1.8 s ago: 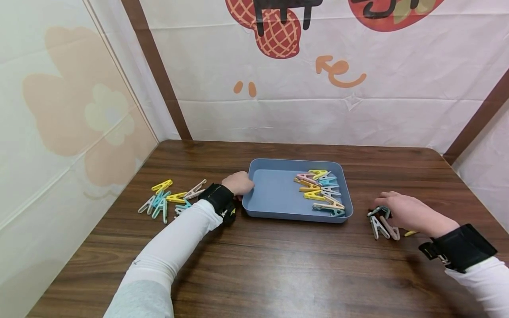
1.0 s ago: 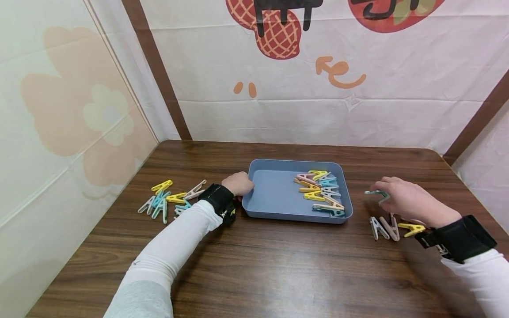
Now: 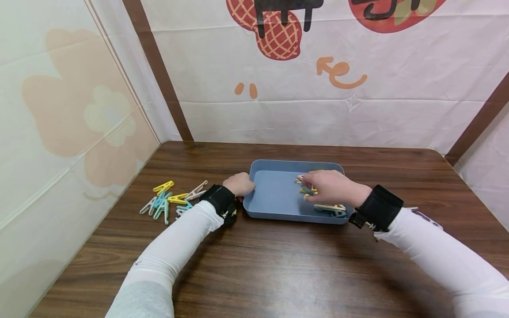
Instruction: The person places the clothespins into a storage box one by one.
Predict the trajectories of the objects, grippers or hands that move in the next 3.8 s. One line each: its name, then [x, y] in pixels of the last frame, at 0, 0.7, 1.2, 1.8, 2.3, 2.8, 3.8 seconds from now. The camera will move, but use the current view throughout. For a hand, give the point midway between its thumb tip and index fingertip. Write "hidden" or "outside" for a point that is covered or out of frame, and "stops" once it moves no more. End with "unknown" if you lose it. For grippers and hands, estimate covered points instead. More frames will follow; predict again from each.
right hand: [296, 195] [294, 202] [295, 203] [316, 190] [362, 182] [394, 201] [402, 212]

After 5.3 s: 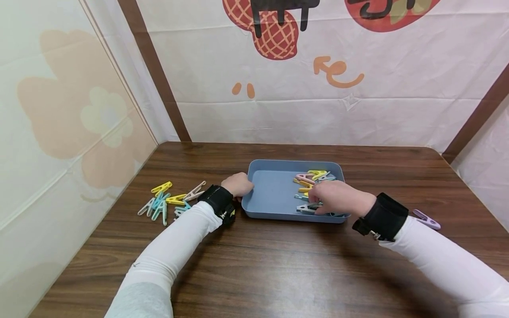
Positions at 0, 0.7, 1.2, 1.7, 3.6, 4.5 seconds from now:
purple clothespin: [425, 220] [425, 220] [425, 220] hidden [420, 217] [338, 179]
right hand: [304, 210] [300, 211] [299, 211] [326, 194] [402, 214] [325, 186]

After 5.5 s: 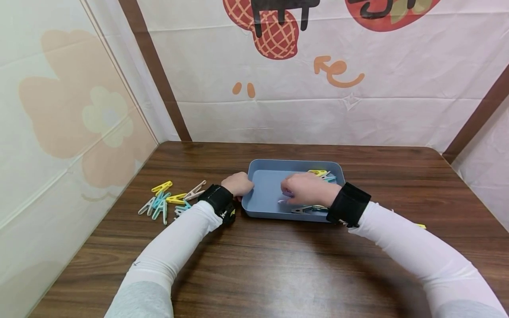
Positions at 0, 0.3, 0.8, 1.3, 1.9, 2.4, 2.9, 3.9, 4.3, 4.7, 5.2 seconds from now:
purple clothespin: [289, 200] [291, 204] [294, 205] [299, 204] stops
yellow clothespin: [421, 226] [421, 226] [421, 226] [421, 226] [421, 226] [409, 228] [408, 227] [406, 205] [381, 179] [348, 171] [309, 175]
right hand: [275, 200] [278, 201] [284, 203] [315, 189] [369, 198] [395, 228] [393, 229] [389, 209] [364, 184] [332, 176] [296, 181]

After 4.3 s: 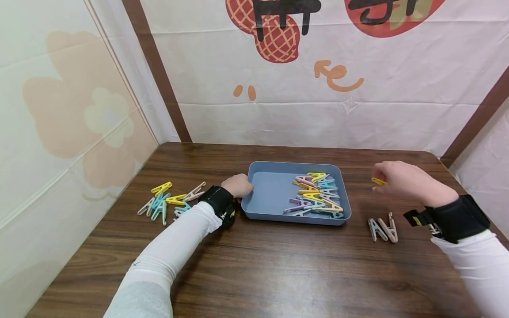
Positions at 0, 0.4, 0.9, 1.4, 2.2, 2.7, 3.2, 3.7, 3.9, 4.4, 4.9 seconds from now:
yellow clothespin: [379, 182] [347, 174] [309, 177] [288, 184] [293, 189] [297, 189] stops
right hand: [363, 187] [332, 179] [296, 183] [275, 188] [280, 191] [299, 183] [334, 185] [371, 194] [380, 203] [381, 217] [376, 223]

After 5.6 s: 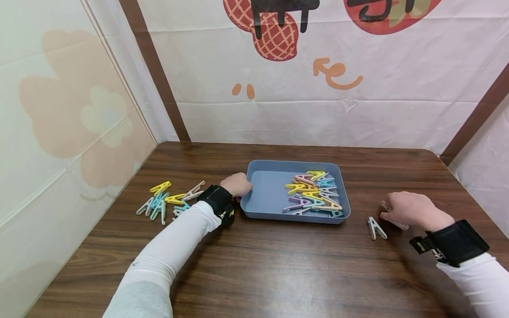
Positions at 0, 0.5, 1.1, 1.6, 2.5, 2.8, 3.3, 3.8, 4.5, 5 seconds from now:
pale pink clothespin: [394, 218] [370, 186] [328, 171] [291, 169] [280, 169] [283, 172] [292, 174] stops
right hand: [376, 215] [357, 191] [319, 179] [283, 177] [271, 173] [276, 175] [280, 174] [303, 171] [348, 178] [364, 212]

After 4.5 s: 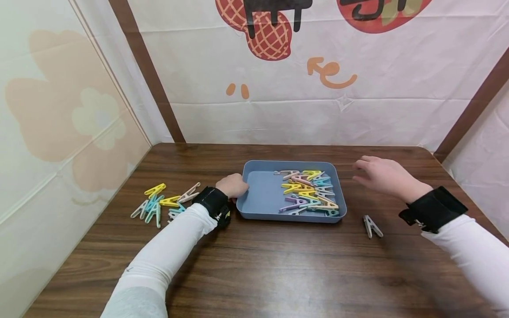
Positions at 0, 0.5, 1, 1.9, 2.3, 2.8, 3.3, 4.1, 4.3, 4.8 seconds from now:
pale gray-blue clothespin: [371, 226] [371, 226] [370, 224] [370, 223] [369, 199] [342, 177] [314, 173] [275, 179] [274, 183] [277, 187]
right hand: [344, 177] [360, 211] [363, 233] [365, 231] [363, 207] [337, 184] [306, 179] [270, 182] stops

